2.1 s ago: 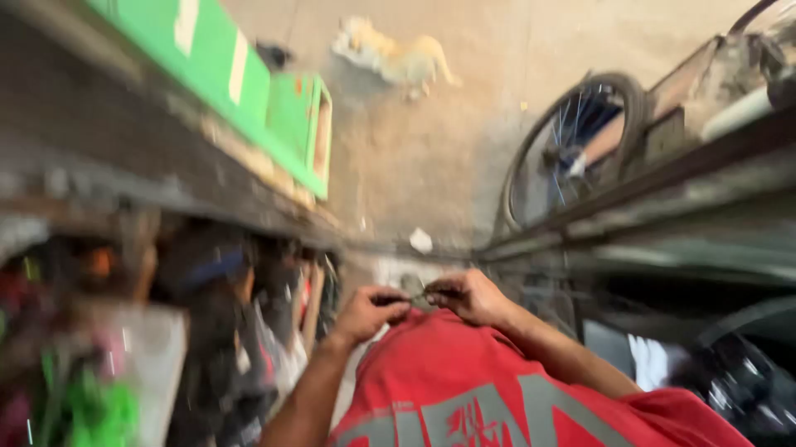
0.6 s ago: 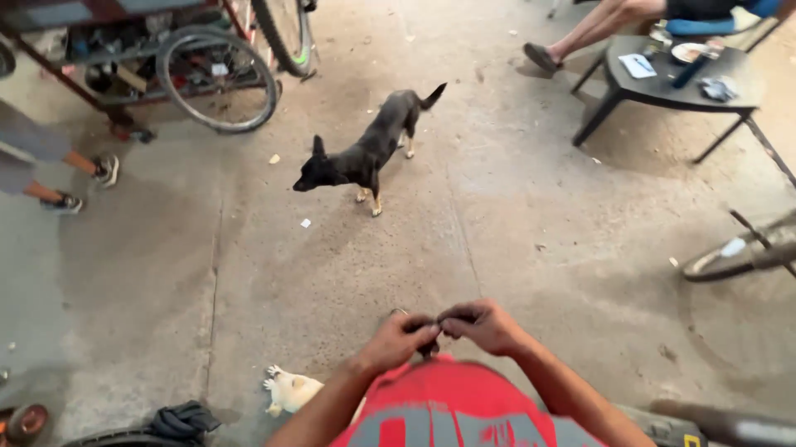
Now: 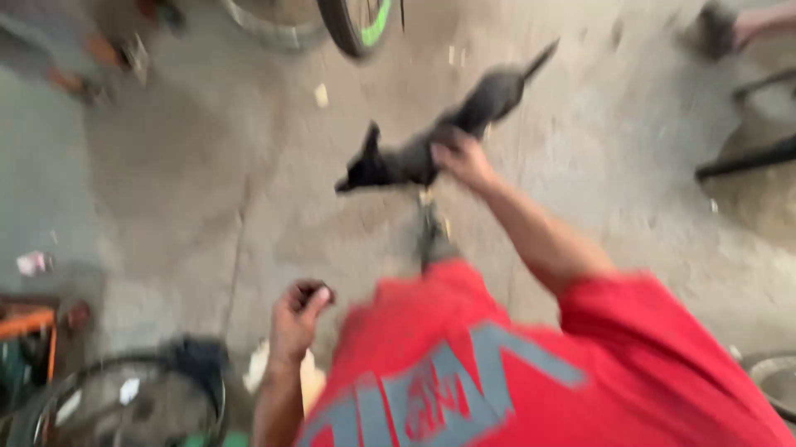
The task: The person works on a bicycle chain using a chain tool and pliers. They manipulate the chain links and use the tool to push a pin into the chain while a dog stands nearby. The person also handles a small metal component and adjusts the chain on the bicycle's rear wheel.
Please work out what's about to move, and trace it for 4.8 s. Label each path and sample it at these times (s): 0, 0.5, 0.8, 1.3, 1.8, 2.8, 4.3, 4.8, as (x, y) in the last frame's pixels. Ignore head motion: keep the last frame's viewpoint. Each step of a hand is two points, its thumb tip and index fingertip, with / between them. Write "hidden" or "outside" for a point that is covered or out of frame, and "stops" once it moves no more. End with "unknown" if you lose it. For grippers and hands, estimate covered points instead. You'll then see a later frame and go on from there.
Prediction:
bicycle chain: (403, 12) (403, 12) (403, 14) outside outside outside stops
short piece of chain links: (311, 293) (297, 256) (300, 164) (354, 81) (371, 78) (383, 71) (386, 73) (385, 82)
left hand: (325, 293)/(324, 288) (306, 254)/(309, 252) (319, 168)/(316, 167) (370, 77)/(361, 73) (371, 58)/(377, 60) (383, 63)/(381, 69) (386, 66)/(384, 71) (384, 79)/(382, 81)
right hand: (435, 148)/(434, 135) (405, 46)/(405, 37) (395, 85)/(397, 92) (378, 57)/(382, 59) (382, 47)/(382, 39) (379, 56)/(387, 44) (380, 64)/(394, 49) (382, 75)/(396, 63)

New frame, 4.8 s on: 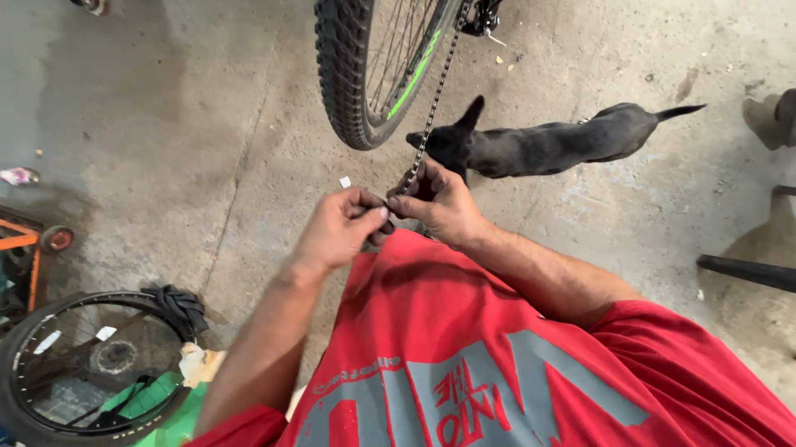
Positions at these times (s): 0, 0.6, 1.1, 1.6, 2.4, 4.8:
bicycle chain: (437, 99) (439, 101) (438, 95) (421, 113) (425, 146) hidden
left hand: (387, 213)/(385, 208) (395, 203)/(393, 193) (395, 211)/(393, 201) (400, 212)/(400, 204) (293, 226)/(290, 230) outside
right hand: (387, 201)/(407, 187) (389, 192)/(410, 180) (405, 190)/(414, 178) (397, 209)/(394, 198) (440, 178)/(433, 180) unknown

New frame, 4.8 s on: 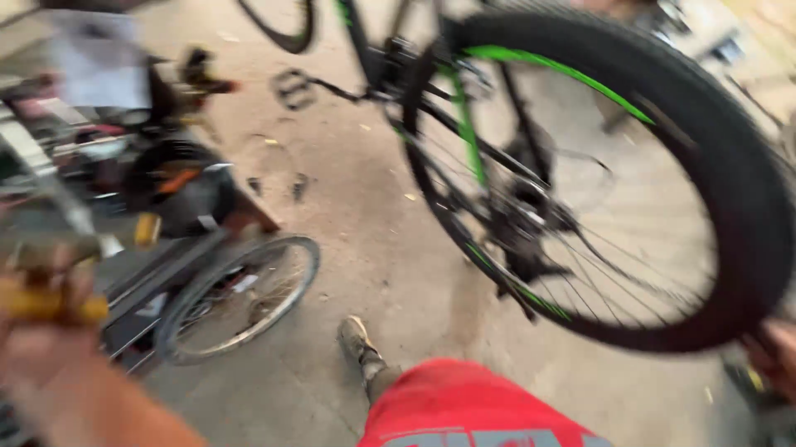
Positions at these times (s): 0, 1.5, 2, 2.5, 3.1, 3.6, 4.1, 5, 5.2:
bicycle chain: hidden hidden hidden (578, 240) (653, 261) (645, 260) (710, 272) (653, 266) (647, 265)
yellow-handled pliers: (52, 286) (616, 413) (637, 406) (643, 380) (673, 358) (676, 356) (691, 342) (691, 317) (693, 321)
left hand: (32, 285)/(22, 251) (643, 422)/(610, 409) (667, 410)/(631, 405) (677, 381)/(633, 373) (710, 357)/(656, 348) (710, 354)/(665, 344) (715, 339)/(689, 323) (719, 318)/(696, 304) (719, 318)/(704, 309)

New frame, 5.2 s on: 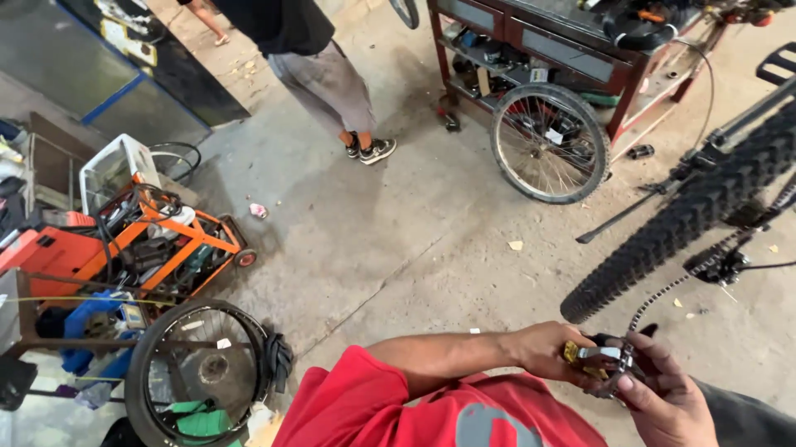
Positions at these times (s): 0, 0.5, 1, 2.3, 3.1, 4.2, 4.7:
bicycle chain: (649, 302) (657, 303) (655, 302) (666, 303) (669, 298) (669, 316) (659, 320)
yellow-handled pliers: (585, 355) (590, 357) (582, 359) (590, 368) (583, 364) (598, 374) (582, 377)
left hand: (594, 389)/(602, 378) (596, 394)/(602, 382) (596, 392)/(607, 383) (593, 398)/(607, 390) (589, 400)/(593, 389) (617, 412)/(627, 399) (594, 413)/(605, 404)
right hand: (626, 384)/(632, 338) (631, 377)/(637, 335) (621, 381)/(629, 337) (633, 384)/(638, 345) (625, 390)/(635, 347) (617, 400)/(626, 360) (620, 399)/(629, 359)

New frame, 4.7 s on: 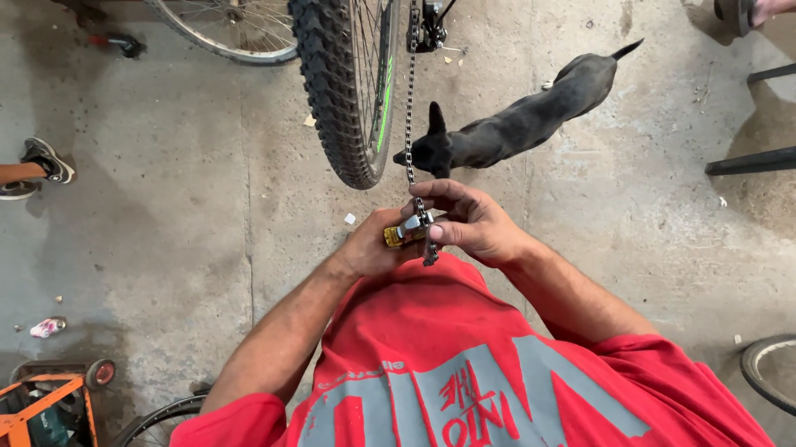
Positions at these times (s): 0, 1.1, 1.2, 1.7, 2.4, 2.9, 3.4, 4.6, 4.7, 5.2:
bicycle chain: (409, 134) (418, 111) (413, 109) (410, 103) (402, 102) (394, 129) (404, 128) (428, 129) (442, 136) (431, 147)
yellow-handled pliers: (402, 231) (432, 201) (431, 201) (428, 197) (417, 208) (389, 235) (396, 233) (378, 239) (375, 235) (404, 218)
left hand: (430, 248)/(429, 236) (463, 226)/(461, 231) (461, 224)/(460, 232) (457, 228)/(454, 237) (441, 238)/(441, 251) (398, 273)/(413, 230) (430, 252)/(417, 239) (404, 252)/(398, 241) (405, 239)/(395, 235) (440, 222)/(429, 211)
right hand: (429, 233)/(414, 190) (441, 248)/(414, 239) (440, 249)/(414, 241) (442, 235)/(420, 218) (427, 252)/(410, 239) (395, 284)/(384, 281) (410, 237)/(404, 211) (436, 230)/(427, 226) (439, 244)/(431, 237) (457, 256)/(455, 255)

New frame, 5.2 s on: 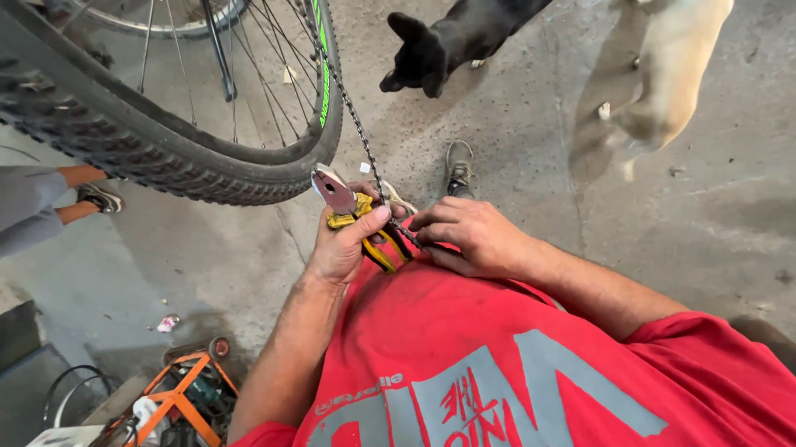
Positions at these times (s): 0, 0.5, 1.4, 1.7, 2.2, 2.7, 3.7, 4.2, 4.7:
bicycle chain: (354, 122) (359, 127) (349, 122) (353, 121) (354, 125) (346, 122) (252, 123) (251, 118) (310, 65)
yellow-handled pliers: (352, 215) (357, 219) (352, 223) (381, 223) (378, 228) (378, 220) (352, 235) (346, 236) (390, 187)
left hand: (394, 207)/(382, 194) (396, 212)/(381, 200) (391, 223)/(380, 207) (400, 232)/(403, 203) (400, 242)/(400, 219) (411, 236)/(403, 219) (391, 261)/(398, 261) (386, 252)/(391, 267) (402, 222)/(406, 234)
right hand: (420, 246)/(420, 242) (413, 231)/(414, 220) (411, 211)/(402, 226) (409, 226)/(397, 236) (395, 235)/(388, 252) (402, 246)/(394, 257) unknown

